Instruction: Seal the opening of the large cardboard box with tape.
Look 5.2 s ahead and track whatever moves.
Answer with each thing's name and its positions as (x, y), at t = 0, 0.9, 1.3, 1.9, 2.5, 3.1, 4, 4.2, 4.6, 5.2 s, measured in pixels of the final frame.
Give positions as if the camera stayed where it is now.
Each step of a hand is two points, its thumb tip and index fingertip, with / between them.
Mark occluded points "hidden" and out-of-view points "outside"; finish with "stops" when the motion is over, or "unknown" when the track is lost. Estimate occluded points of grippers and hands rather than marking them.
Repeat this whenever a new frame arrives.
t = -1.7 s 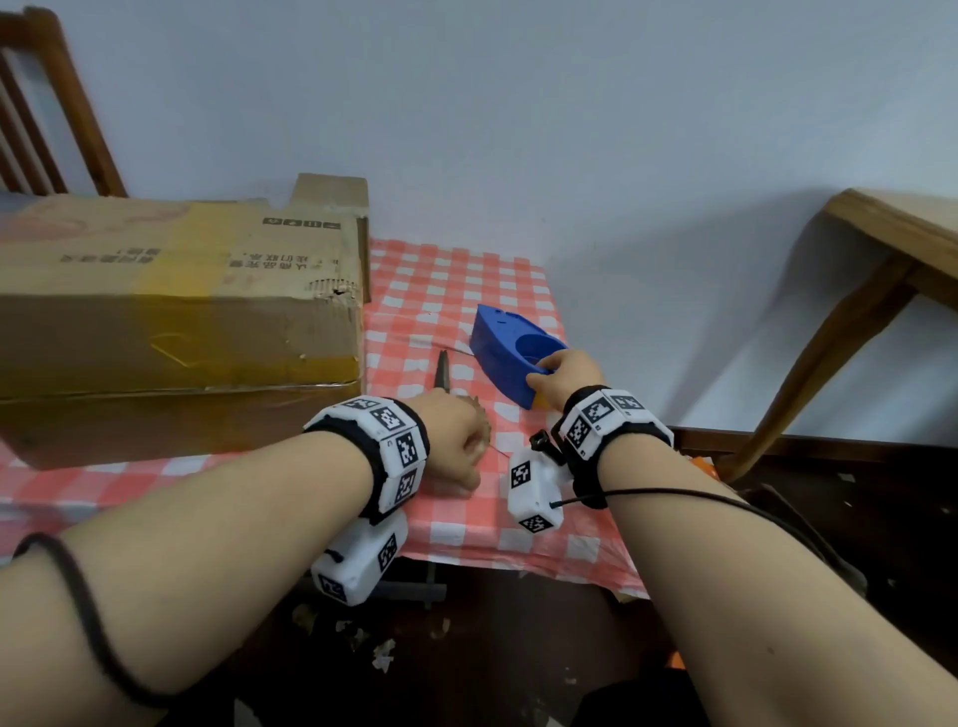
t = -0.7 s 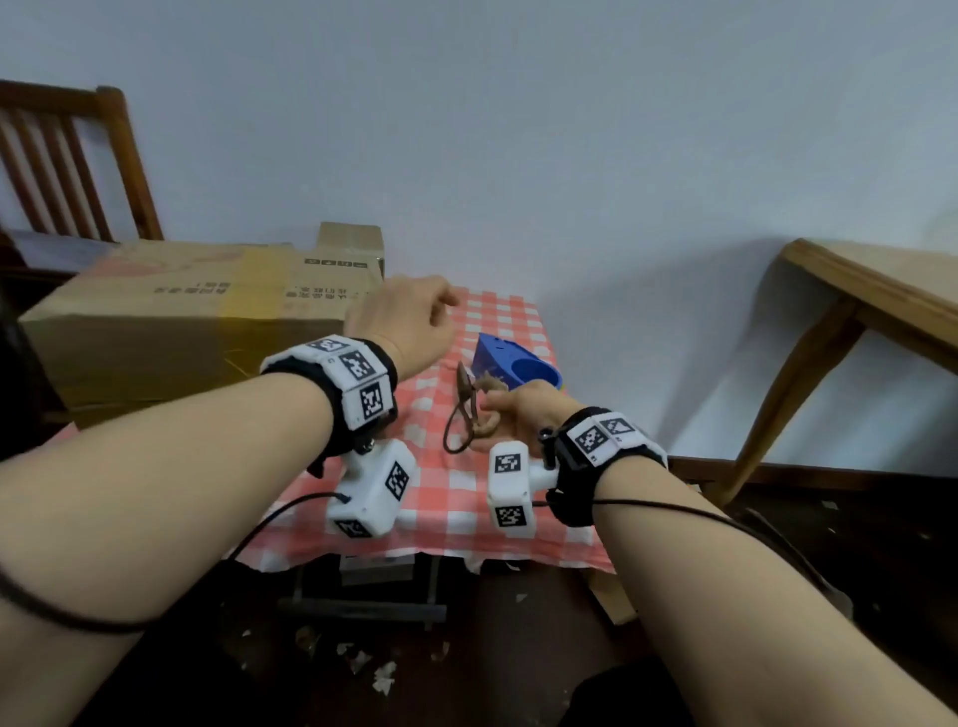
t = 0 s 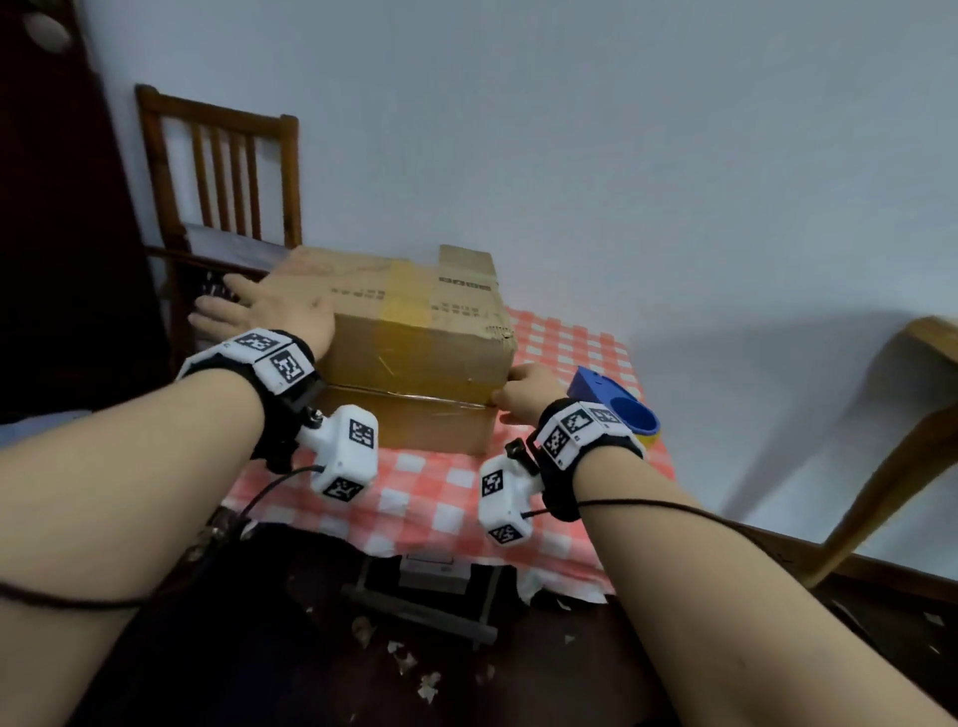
large cardboard box: (392, 342) (491, 298) (402, 346) (386, 351) (390, 342) (400, 345) (392, 345) (390, 344) (401, 347) (430, 325)
left hand: (320, 305)/(226, 285) (364, 279)/(398, 236) (294, 311)/(275, 297) (326, 299)/(256, 286) (457, 371)/(429, 307) (444, 384)/(436, 316) (440, 388)/(450, 335) (444, 390)/(451, 336) (462, 375)/(450, 326) (570, 401)/(574, 396)
right hand: (493, 398)/(484, 392) (600, 361)/(591, 367) (530, 377)/(531, 381) (502, 343)/(524, 320) (502, 330)/(521, 310) (436, 326)/(480, 309) (449, 328)/(476, 301) (446, 330)/(475, 302) (498, 336)/(510, 314) (639, 425)/(634, 416)

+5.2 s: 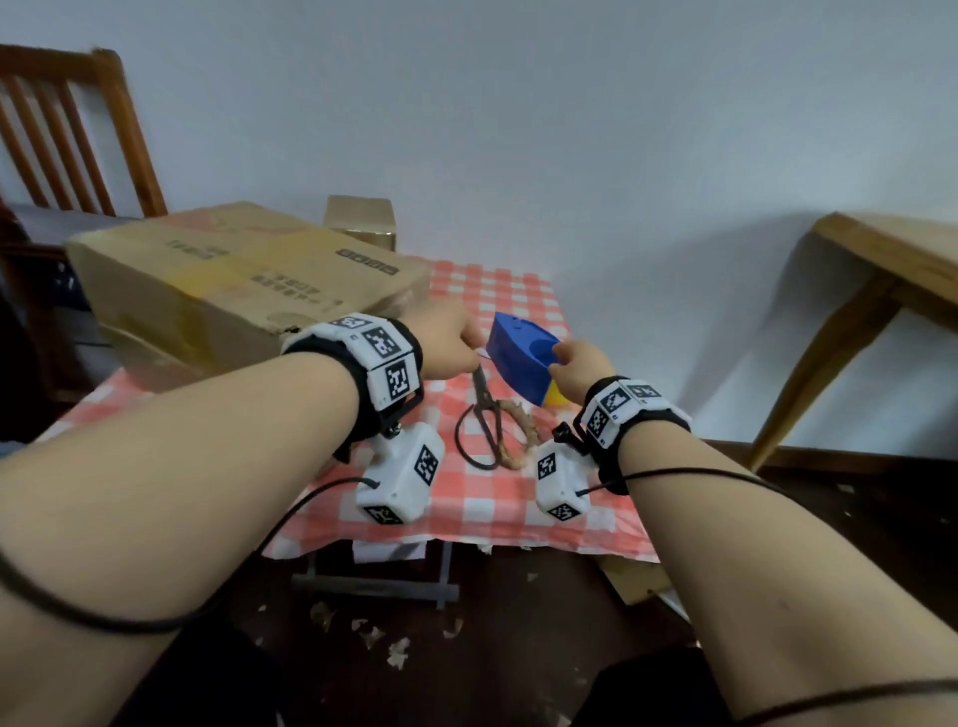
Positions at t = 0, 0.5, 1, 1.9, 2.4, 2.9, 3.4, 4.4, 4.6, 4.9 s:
blue tape dispenser: (525, 357) (523, 350) (547, 386) (535, 406) (551, 400) (597, 407) (572, 389) (546, 369) stops
strip of clear tape: hidden hidden hidden hidden hidden hidden hidden hidden (492, 284) (433, 274)
left hand: (471, 356)/(478, 349) (441, 398)/(448, 406) (499, 339)/(470, 357) (475, 343)/(471, 351) (471, 338)/(463, 345) (454, 278)/(446, 283) (530, 257)/(523, 274) (489, 271)/(500, 280) (459, 263)/(477, 273) (355, 237)/(366, 206)
right hand: (558, 367)/(554, 358) (544, 374)/(545, 375) (565, 388)/(563, 380) (525, 429)/(509, 408) (527, 372)/(530, 394) (568, 366)/(593, 398) (545, 352)/(575, 376) (540, 275)/(508, 288) (497, 311)/(506, 321) (461, 296)/(476, 306)

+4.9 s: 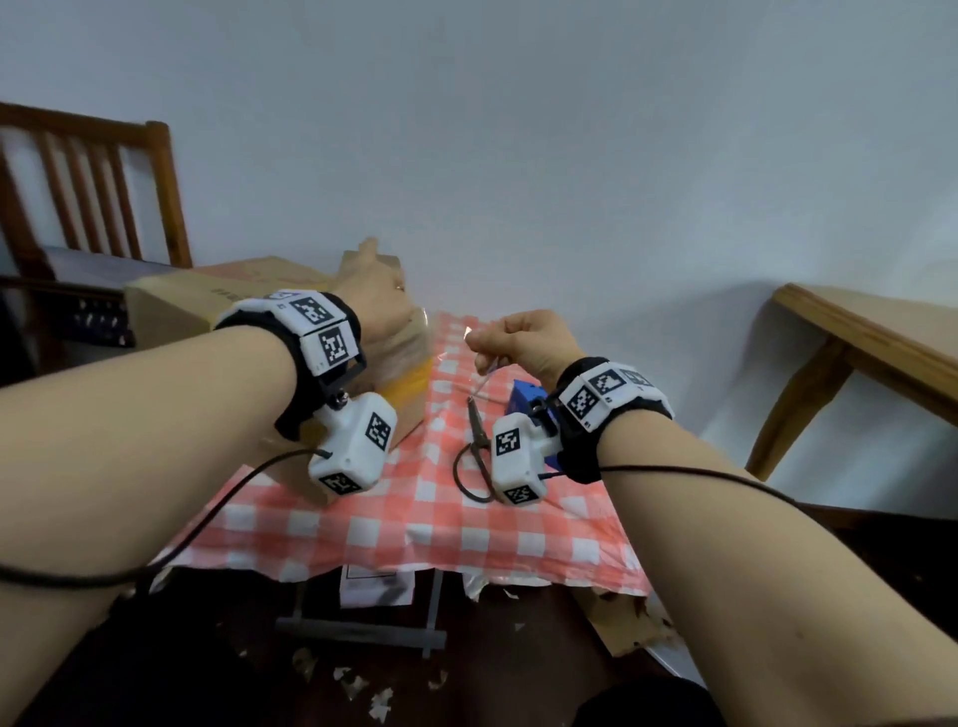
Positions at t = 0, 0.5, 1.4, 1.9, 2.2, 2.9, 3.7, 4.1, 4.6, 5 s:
large cardboard box: (277, 322) (269, 364) stops
strip of clear tape: (445, 325) (366, 343) (329, 368) (329, 370) (335, 374) (338, 385) (329, 383) stops
left hand: (382, 293)/(390, 267) (362, 387)/(306, 338) (351, 392)/(294, 296) (349, 390)/(314, 286) (349, 383)/(330, 325) (342, 374)/(332, 330) (339, 375)/(335, 331) (338, 379)/(336, 329) (352, 379)/(329, 335) (339, 376)/(331, 332)
right hand: (468, 345)/(480, 353) (386, 314)/(390, 316) (334, 346)/(348, 356) (344, 365)/(352, 365) (343, 368)/(353, 369) (338, 377)/(343, 376) (341, 392)/(343, 397) (334, 390)/(340, 394) (337, 390)/(341, 396) (337, 405)/(336, 398)

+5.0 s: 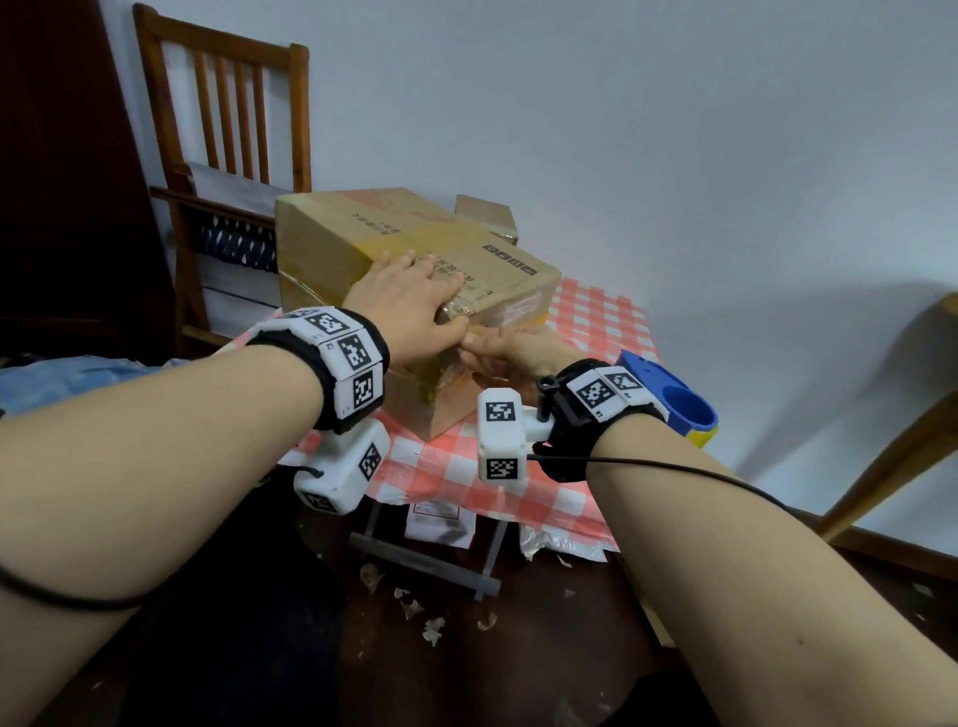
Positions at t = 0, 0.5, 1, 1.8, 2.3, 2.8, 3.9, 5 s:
left hand: (469, 314)/(463, 269) (469, 314)/(464, 269) (471, 339)/(460, 267) (473, 357)/(459, 273) (476, 324)/(460, 273) (464, 361)/(448, 260) (446, 384)/(444, 261) (451, 380)/(435, 221)
right hand: (462, 343)/(462, 336) (450, 382)/(468, 378) (502, 353)/(504, 360) (474, 330)/(465, 279) (467, 335)/(466, 279) (441, 389)/(461, 276) (434, 347)/(442, 281) (427, 292)/(428, 273)

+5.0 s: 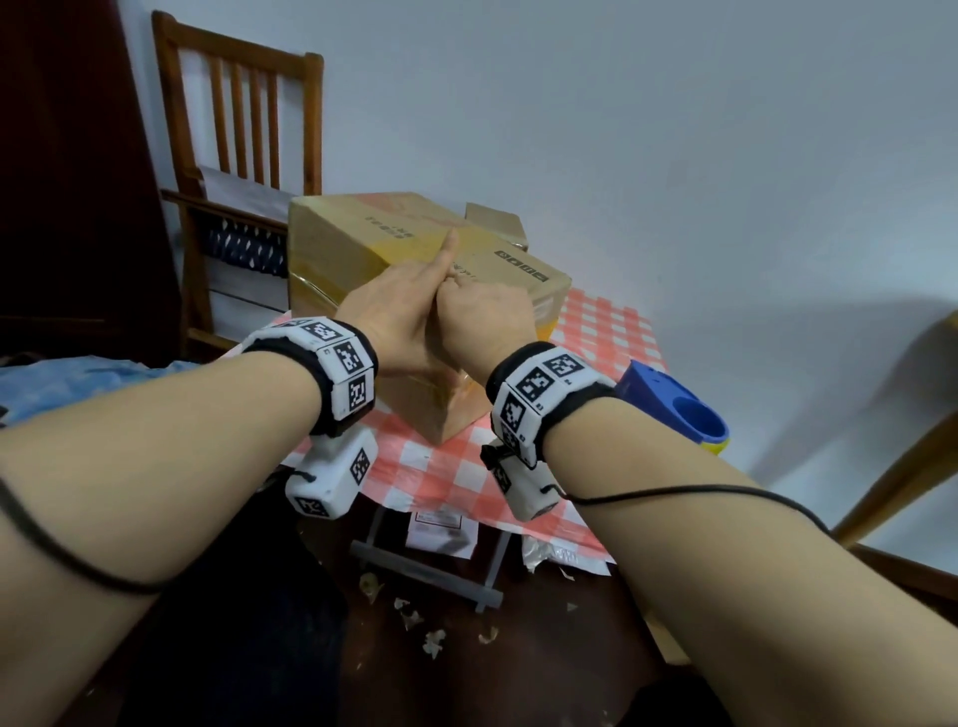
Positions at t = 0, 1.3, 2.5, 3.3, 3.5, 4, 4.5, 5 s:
left hand: (464, 385)/(452, 227) (425, 343)/(458, 250) (485, 342)/(464, 268) (481, 348)/(437, 218) (481, 347)/(448, 236) (482, 350)/(457, 258) (476, 372)/(457, 259) (472, 379)/(458, 261)
right hand: (443, 296)/(443, 278) (446, 408)/(456, 282) (495, 315)/(471, 295) (477, 274)/(489, 262) (464, 297)/(482, 274) (497, 300)/(493, 280) (472, 342)/(486, 294) (470, 354)/(480, 292)

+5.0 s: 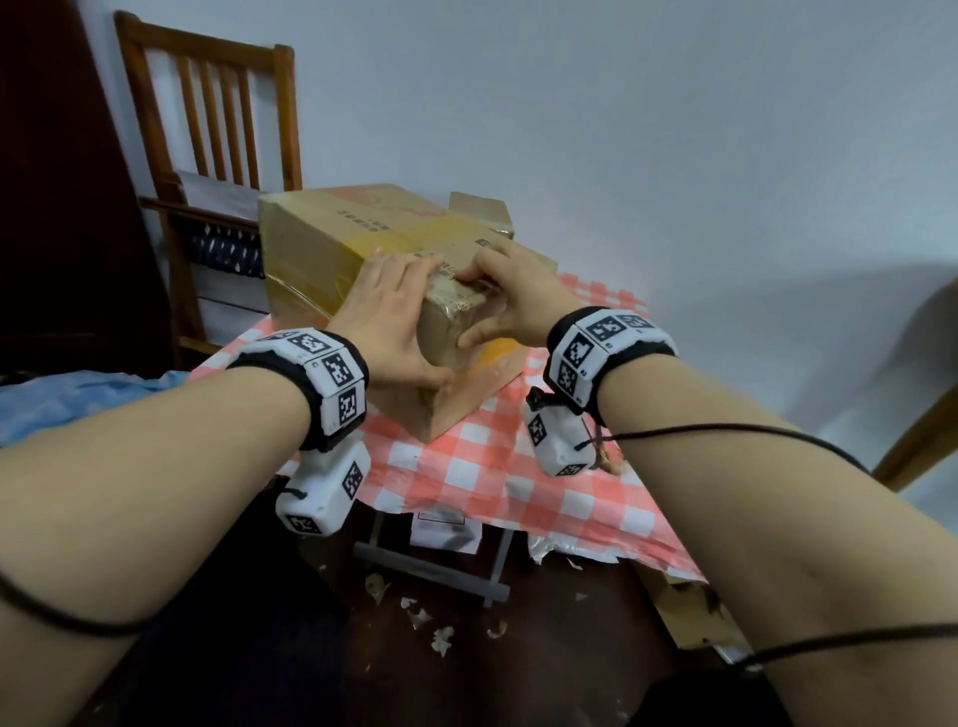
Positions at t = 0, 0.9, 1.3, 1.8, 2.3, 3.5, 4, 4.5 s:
blue tape dispenser: (678, 388) (678, 388) (678, 388) hidden hidden hidden hidden (658, 393)
left hand: (456, 375)/(435, 252) (445, 405)/(435, 252) (449, 405)/(436, 256) (459, 379)/(439, 272) (457, 377)/(440, 273) (473, 352)/(441, 271) (503, 292)/(466, 266) (572, 374)/(576, 354)
right hand: (453, 349)/(461, 284) (442, 381)/(449, 268) (436, 386)/(452, 270) (464, 317)/(462, 289) (467, 305)/(476, 302) (468, 298)/(466, 295) (601, 325)/(568, 306) (683, 402)/(691, 382)

